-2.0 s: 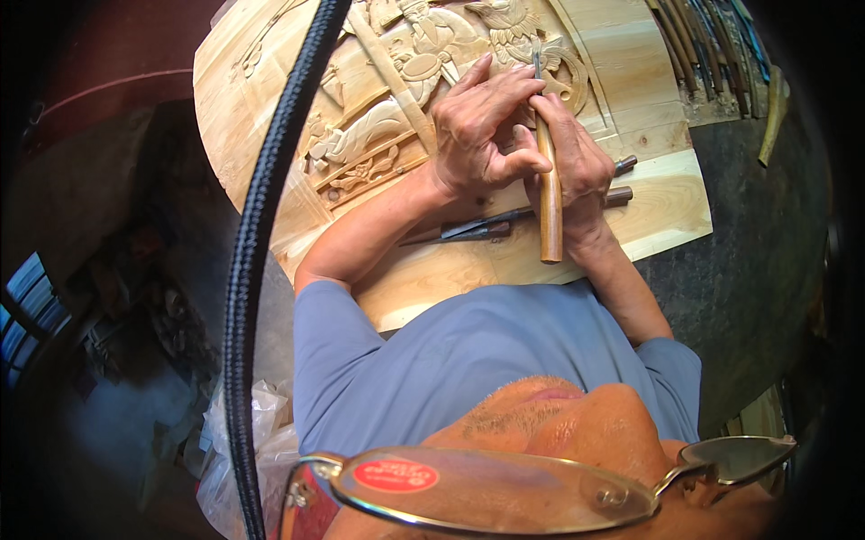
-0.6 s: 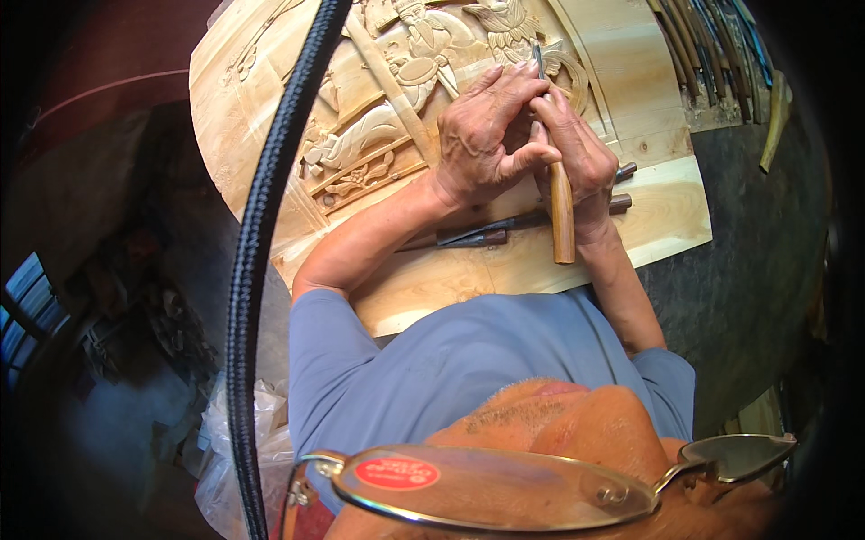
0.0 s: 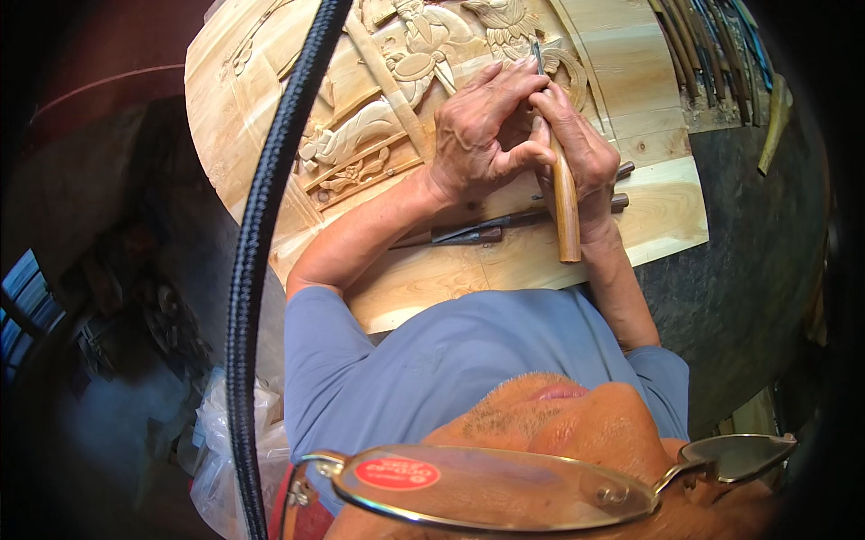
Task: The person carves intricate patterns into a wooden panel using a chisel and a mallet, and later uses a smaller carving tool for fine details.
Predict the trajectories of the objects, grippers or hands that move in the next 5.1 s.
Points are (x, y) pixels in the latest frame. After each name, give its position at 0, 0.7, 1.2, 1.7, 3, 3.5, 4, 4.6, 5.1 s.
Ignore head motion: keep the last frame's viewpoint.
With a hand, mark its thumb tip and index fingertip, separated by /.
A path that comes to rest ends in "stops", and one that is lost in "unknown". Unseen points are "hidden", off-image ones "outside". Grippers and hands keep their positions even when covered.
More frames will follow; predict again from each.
long chisel with light brown wooden handle: (560, 165) (575, 159) (610, 163) (665, 167) (739, 199) (745, 96) (753, 85) (737, 73) hidden
left hand: (560, 168)/(540, 81) (566, 172)/(548, 80) (567, 182)/(549, 81) (556, 187)/(534, 146) (561, 238)/(558, 231) (576, 259)/(572, 247) (571, 253)/(563, 241) stops
right hand: (540, 118)/(539, 95) (546, 117)/(546, 93) (589, 117)/(584, 88) (659, 130)/(661, 103) (723, 159)/(741, 158) (728, 86)/(741, 113) (741, 70)/(759, 102) (741, 58)/(752, 84) (741, 61)/(739, 67)

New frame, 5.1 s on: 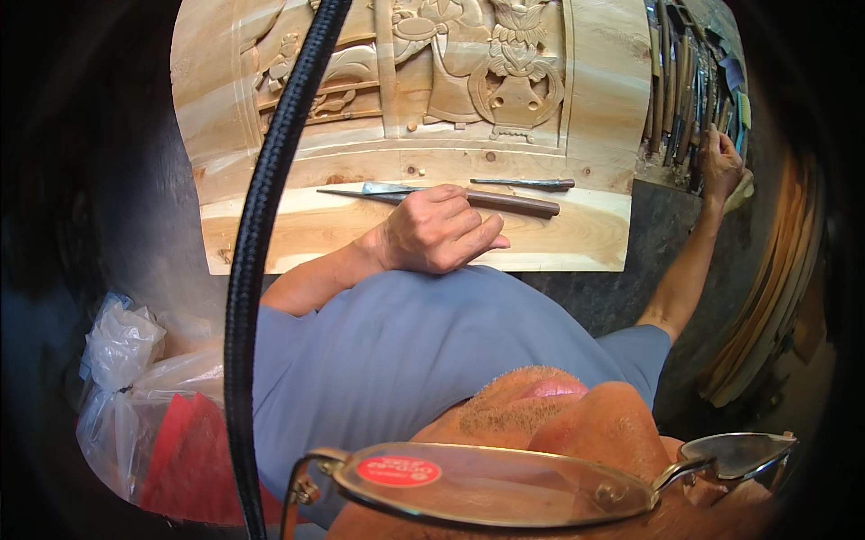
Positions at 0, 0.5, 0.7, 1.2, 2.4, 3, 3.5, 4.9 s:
left hand: (497, 236)/(495, 220) (360, 206)/(345, 196) (307, 194)/(284, 195) (360, 212)/(358, 200) (305, 107)/(281, 135) (307, 100)/(283, 126) (299, 97)/(276, 124) (291, 96)/(268, 126)
right hand: (711, 130)/(707, 134) (691, 154)/(689, 158) (689, 158)/(686, 163) (671, 157)/(670, 152) (673, 152)/(675, 151) (677, 142)/(685, 141) (646, 67)/(641, 45) (655, 85)/(675, 74)

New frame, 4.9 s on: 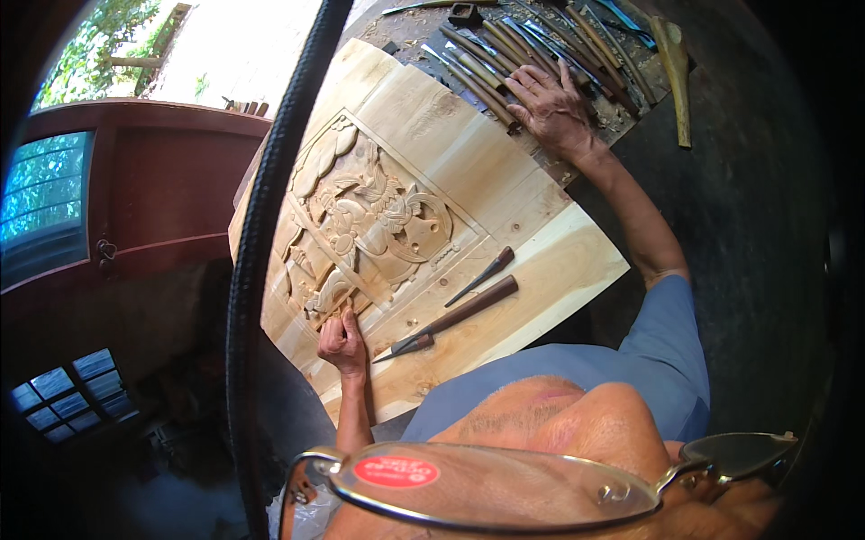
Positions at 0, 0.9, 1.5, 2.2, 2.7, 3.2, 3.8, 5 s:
small thin metal carving chisel: hidden hidden hidden hidden hidden hidden (481, 2) (443, 235)
right hand: (513, 106)/(511, 79) (496, 66)/(498, 65) (497, 69)/(500, 64) (504, 63)/(499, 62) (501, 65)/(501, 60) (497, 56)/(501, 50) outside (451, 234)/(450, 230)

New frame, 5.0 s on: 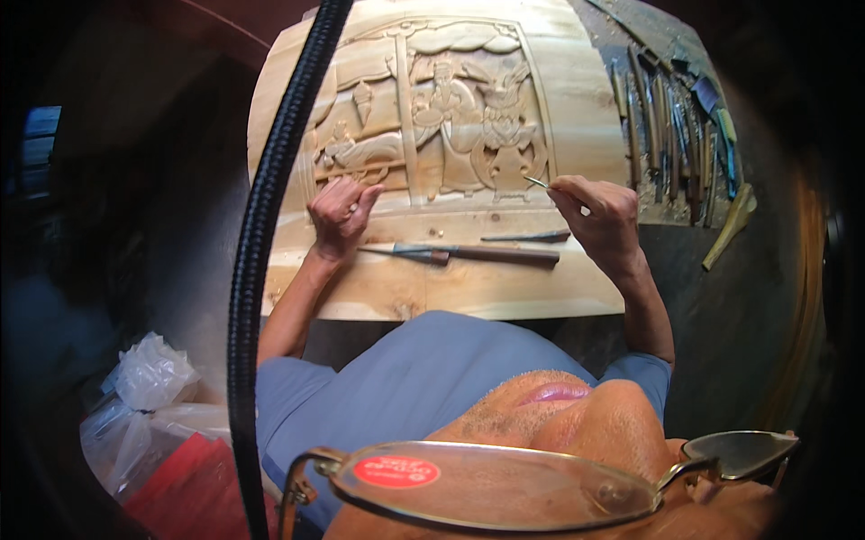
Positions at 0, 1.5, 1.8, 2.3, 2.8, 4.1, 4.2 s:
small thin metal carving chisel: (546, 186) (508, 96) (512, 101) hidden hidden hidden hidden
yellowish wooden club mallet: (731, 224) (730, 201) (735, 211) (714, 221) hidden (638, 174) (639, 174)
left hand: (380, 189)/(367, 198) (512, 111)/(511, 104) (499, 124)/(507, 111) (500, 126)/(510, 111) (507, 125)/(516, 109) (503, 117)/(513, 104) (505, 115)/(515, 101)
right hand: (553, 191)/(557, 188) (714, 210)/(730, 224) (722, 216)/(735, 229) (730, 195)/(735, 179) (632, 118)/(656, 81) (601, 114)/(604, 73) (597, 114)/(601, 73)

